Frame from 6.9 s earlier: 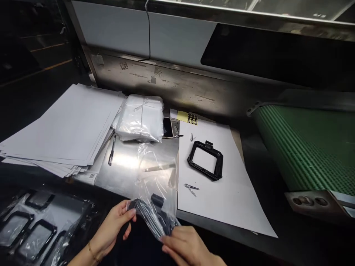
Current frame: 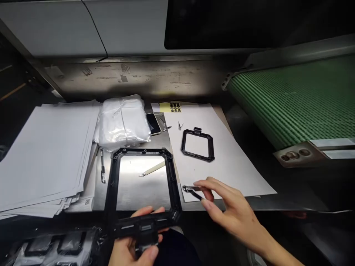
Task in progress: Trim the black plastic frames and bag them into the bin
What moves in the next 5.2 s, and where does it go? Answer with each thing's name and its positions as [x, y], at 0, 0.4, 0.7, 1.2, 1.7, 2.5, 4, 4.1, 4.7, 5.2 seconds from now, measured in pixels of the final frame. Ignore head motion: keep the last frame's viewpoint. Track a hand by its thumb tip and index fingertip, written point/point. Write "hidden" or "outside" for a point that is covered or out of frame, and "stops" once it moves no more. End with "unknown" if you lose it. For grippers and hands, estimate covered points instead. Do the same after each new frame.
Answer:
black plastic frame: [142, 192] [137, 199] [136, 203] [135, 207] [139, 206] hidden [143, 200] stops
metal nail clipper: [192, 192] [165, 223] [157, 235] [153, 235] [159, 237] [156, 230] [186, 170] stops
left hand: [158, 239]/[151, 209] [151, 255]/[141, 216] [149, 265]/[139, 219] outside/[140, 225] outside/[144, 228] unknown
right hand: [201, 195]/[194, 186] [171, 235]/[165, 222] [165, 247]/[153, 233] [162, 240]/[155, 240] [172, 250]/[163, 240] [168, 237]/[159, 226] [155, 172]/[150, 171] [158, 177]/[150, 176] [154, 176]/[147, 174] [154, 176]/[148, 176]

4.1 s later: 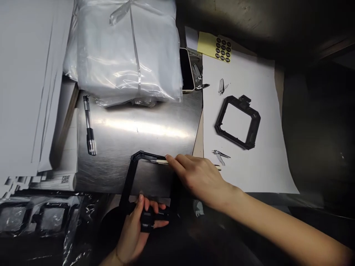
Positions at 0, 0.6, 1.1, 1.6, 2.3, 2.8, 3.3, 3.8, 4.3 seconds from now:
cream-handled craft knife: [183, 163] [179, 160] [178, 160] [179, 164] [179, 165] [165, 175] [183, 145] stops
right hand: [184, 165]/[169, 158] [177, 161]/[163, 153] [176, 161]/[164, 156] [174, 163]/[166, 163] [181, 169]/[176, 175] [162, 173]/[168, 185] [158, 153]/[156, 154] [144, 159]/[145, 163] [195, 207]/[181, 202]

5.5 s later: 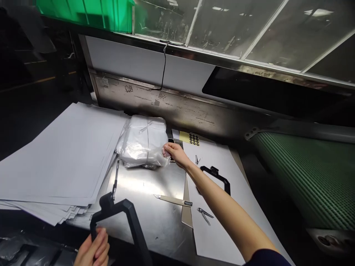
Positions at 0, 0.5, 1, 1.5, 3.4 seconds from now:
black plastic frame: hidden [169, 253] [148, 246] outside outside
clear plastic bag: [153, 144] [164, 220] [158, 228] [154, 233] outside
right hand: [161, 145]/[160, 152] [156, 228]/[157, 233] [186, 216]/[184, 223] [172, 220]/[177, 224] unknown

